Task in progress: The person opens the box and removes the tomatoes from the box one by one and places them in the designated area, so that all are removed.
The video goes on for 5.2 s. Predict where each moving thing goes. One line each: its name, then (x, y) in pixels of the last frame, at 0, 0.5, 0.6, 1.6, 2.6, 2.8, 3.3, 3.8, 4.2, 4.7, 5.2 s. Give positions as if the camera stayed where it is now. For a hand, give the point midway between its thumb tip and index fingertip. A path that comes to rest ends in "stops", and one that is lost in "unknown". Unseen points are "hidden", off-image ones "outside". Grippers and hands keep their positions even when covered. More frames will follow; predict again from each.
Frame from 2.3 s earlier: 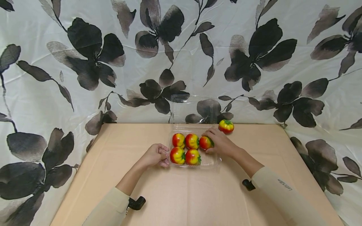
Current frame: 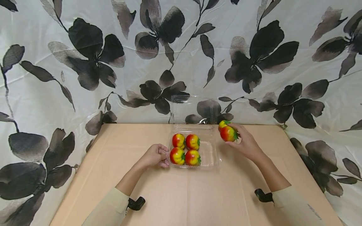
red and yellow tomato: (228, 134) (239, 130) (241, 130) (246, 126) (243, 128) stops
right hand: (227, 134) (238, 130) (239, 129) (246, 124) (243, 126) (244, 127) (243, 126) (243, 127) (244, 127) (244, 125) (244, 124)

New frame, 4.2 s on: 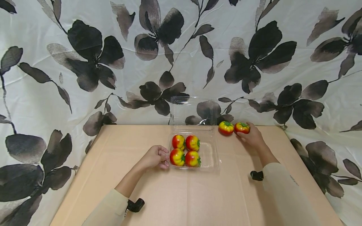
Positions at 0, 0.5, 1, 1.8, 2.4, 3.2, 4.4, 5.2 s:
red and yellow tomato: (192, 159) (192, 159) (192, 159) (192, 159) (192, 159) (192, 158) (193, 158) (201, 155)
right hand: (244, 128) (244, 126) (244, 124) (220, 136) (201, 151) (190, 158) (189, 159) (197, 156)

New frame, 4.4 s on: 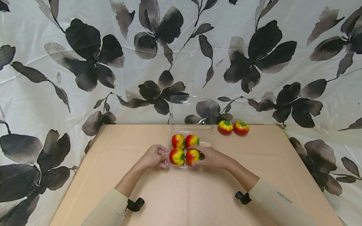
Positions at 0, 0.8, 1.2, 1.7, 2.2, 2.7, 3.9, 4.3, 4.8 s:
red and yellow tomato: (193, 157) (201, 154) (208, 149) (220, 144) (235, 139) (248, 132) (261, 127) stops
right hand: (189, 158) (196, 156) (205, 150) (216, 145) (231, 138) (246, 130) (261, 124) stops

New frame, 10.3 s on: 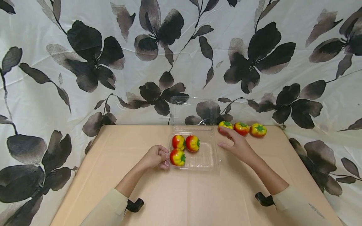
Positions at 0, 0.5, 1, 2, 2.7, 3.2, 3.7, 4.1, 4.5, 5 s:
red and yellow tomato: (192, 144) (192, 144) (192, 144) (191, 144) (192, 143) (195, 142) (203, 142) (213, 140) (223, 139) (230, 139)
right hand: (219, 136) (202, 140) (194, 141) (188, 144) (189, 144) (192, 143) (200, 142) (210, 138) (220, 139) (226, 138)

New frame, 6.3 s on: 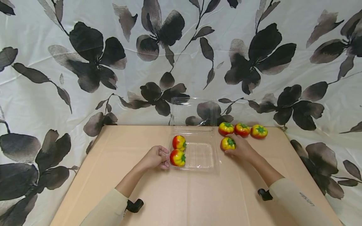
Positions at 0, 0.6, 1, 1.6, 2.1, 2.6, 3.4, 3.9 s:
right hand: (225, 144) (225, 143) (225, 143) (226, 143) (231, 140) (221, 138) (195, 146) (183, 154)

